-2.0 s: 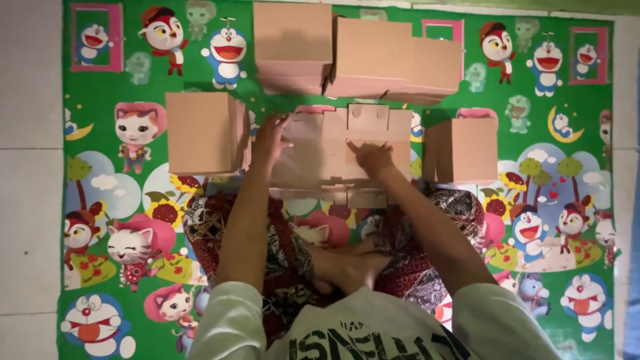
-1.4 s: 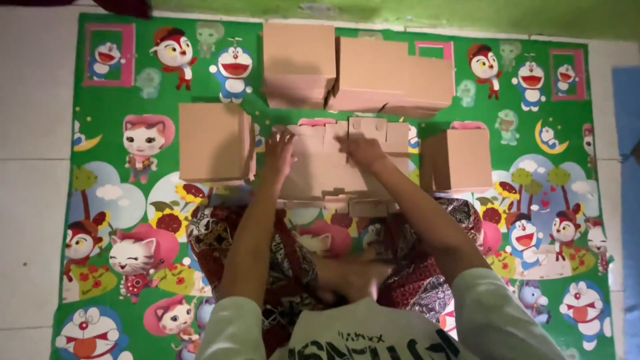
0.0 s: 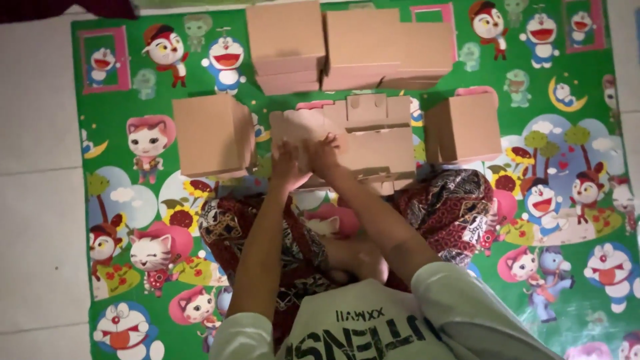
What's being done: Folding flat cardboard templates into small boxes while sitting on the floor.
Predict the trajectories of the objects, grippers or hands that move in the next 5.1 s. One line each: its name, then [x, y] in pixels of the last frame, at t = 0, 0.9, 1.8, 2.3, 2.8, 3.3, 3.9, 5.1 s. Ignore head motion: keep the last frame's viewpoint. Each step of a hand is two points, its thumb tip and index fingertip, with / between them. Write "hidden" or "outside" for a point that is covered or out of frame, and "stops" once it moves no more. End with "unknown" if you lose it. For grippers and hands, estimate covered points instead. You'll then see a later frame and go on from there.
brown cardboard box template: [340, 148] [344, 158] [330, 188] [329, 200] [347, 149] [315, 166] stops
left hand: [311, 172]/[297, 143] [425, 166]/[416, 172] [365, 218]/[361, 210] [369, 218]/[356, 207] [400, 186]/[400, 179] [333, 218]/[334, 211] [367, 204]/[362, 194] [372, 219]/[360, 205]
right hand: [312, 161]/[305, 138] [384, 189]/[382, 187] [377, 207]/[378, 204] [381, 222]/[384, 216] [404, 210]/[406, 207] [401, 190]/[404, 180] [368, 194]/[368, 192] [369, 213]/[375, 213]

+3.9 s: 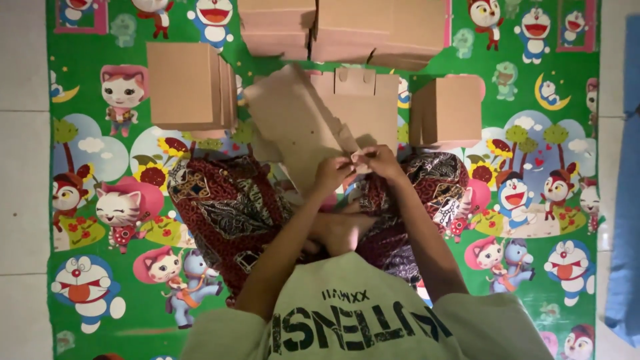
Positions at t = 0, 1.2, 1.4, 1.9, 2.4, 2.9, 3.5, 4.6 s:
brown cardboard box template: [303, 128] [306, 126] [309, 127] [316, 129] [312, 128] [310, 127] [318, 130] [306, 134]
left hand: [354, 168]/[350, 158] [357, 184]/[346, 170] [355, 180]/[346, 167] [357, 180]/[350, 167] [356, 179]/[351, 168] [350, 178]/[347, 169] [347, 171]/[344, 168] [341, 162]/[339, 154]
right hand: [355, 158]/[356, 156] [354, 177]/[360, 178] [352, 175]/[358, 174] [357, 177]/[361, 178] [353, 173]/[355, 172] [351, 178]/[355, 175] [339, 181]/[347, 160] [344, 157]/[349, 157]

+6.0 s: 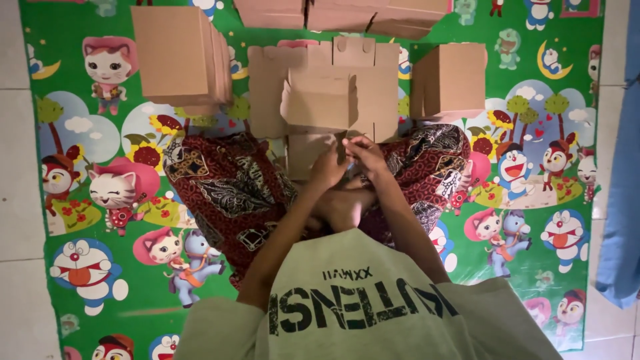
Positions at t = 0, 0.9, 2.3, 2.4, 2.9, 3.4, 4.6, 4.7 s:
brown cardboard box template: [318, 120] [317, 125] [326, 125] [320, 122] [325, 105] [337, 126] [315, 118] [313, 115]
left hand: [353, 158]/[346, 148] [337, 105]/[333, 105] [335, 142]/[324, 131] [339, 135]/[328, 132] [348, 115]/[342, 114] [282, 127]/[253, 110] [340, 136]/[336, 139] [338, 137]/[333, 139]
right hand: [345, 142]/[349, 142] [366, 112]/[366, 107] [337, 142]/[344, 136] [338, 138]/[351, 134] [341, 133]/[355, 126] [349, 91]/[355, 81] [345, 138]/[348, 140] [340, 143]/[342, 143]

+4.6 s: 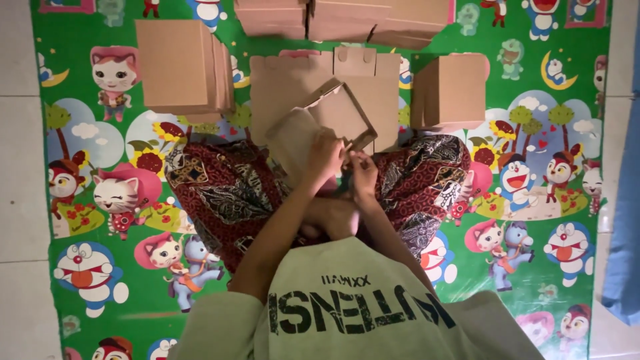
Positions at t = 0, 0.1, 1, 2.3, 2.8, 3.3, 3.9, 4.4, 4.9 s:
brown cardboard box template: [320, 130] [318, 127] [314, 125] [320, 123] [330, 120] [325, 114] [320, 112] [313, 115] [319, 115]
left hand: [344, 149]/[340, 152] [342, 149]/[337, 151] [340, 150]/[341, 137] [341, 139]/[336, 121] [357, 185]/[348, 171] [347, 168]/[342, 164] [352, 167]/[350, 157] [355, 163]/[346, 145] [357, 162]/[355, 154]
right hand: [349, 151]/[352, 152] [344, 155]/[346, 155] [342, 154]/[343, 150] [352, 134]/[359, 141] [357, 165]/[360, 155] [354, 164]/[354, 165] [351, 158]/[354, 158] [351, 158]/[351, 157] [355, 158]/[359, 150]

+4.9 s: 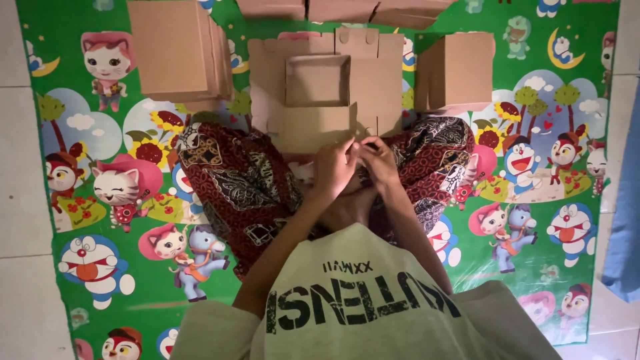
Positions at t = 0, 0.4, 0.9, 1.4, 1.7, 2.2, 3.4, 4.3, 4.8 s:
brown cardboard box template: [317, 103] [318, 102] [330, 89] [350, 94] [351, 107] [346, 122] [346, 128] [342, 134] [341, 133]
left hand: [356, 150]/[354, 142] [346, 154]/[346, 150] [299, 129]/[309, 118] [315, 108]/[292, 99] [316, 82]/[309, 84] [307, 118]/[302, 101] [319, 138]/[312, 141] [320, 137]/[310, 139] [317, 136]/[306, 134]
right hand: [353, 146]/[358, 139] [354, 156]/[358, 139] [362, 120]/[367, 107] [359, 84]/[370, 67] [369, 72]/[378, 62] [380, 121]/[378, 93] [376, 132]/[386, 118] [371, 141]/[373, 123] [368, 139]/[371, 126]

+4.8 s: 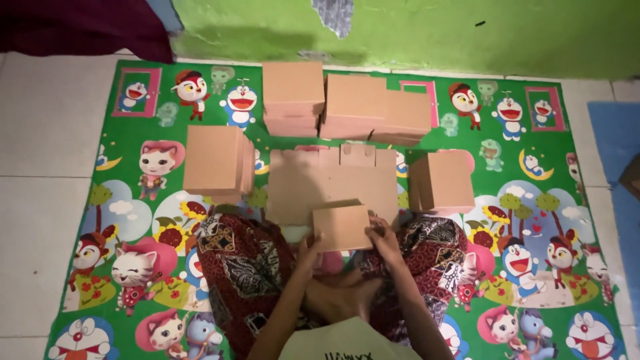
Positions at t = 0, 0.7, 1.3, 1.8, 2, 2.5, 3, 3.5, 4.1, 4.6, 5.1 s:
brown cardboard box template: [342, 227] [338, 225] [339, 223] [338, 222] [332, 217] [326, 209] [329, 212] [339, 205] [343, 214] [416, 156] [403, 91]
left hand: [321, 231]/[312, 232] [319, 232]/[311, 230] [319, 226]/[306, 230] [317, 224]/[307, 221] [312, 221]/[303, 216] [301, 223]/[307, 220] [302, 223]/[318, 226] [313, 216]/[334, 223] [322, 227]/[308, 215] [329, 214]/[329, 202] [300, 95]/[303, 58]
right hand: [365, 229]/[366, 219] [361, 232]/[371, 223] [364, 231]/[370, 220] [361, 230]/[366, 224] [363, 229]/[366, 226] [360, 230]/[368, 207] [353, 227]/[360, 207] [366, 216]/[367, 208] [383, 218]/[388, 197] [445, 165]/[445, 166] [425, 94]/[425, 92]

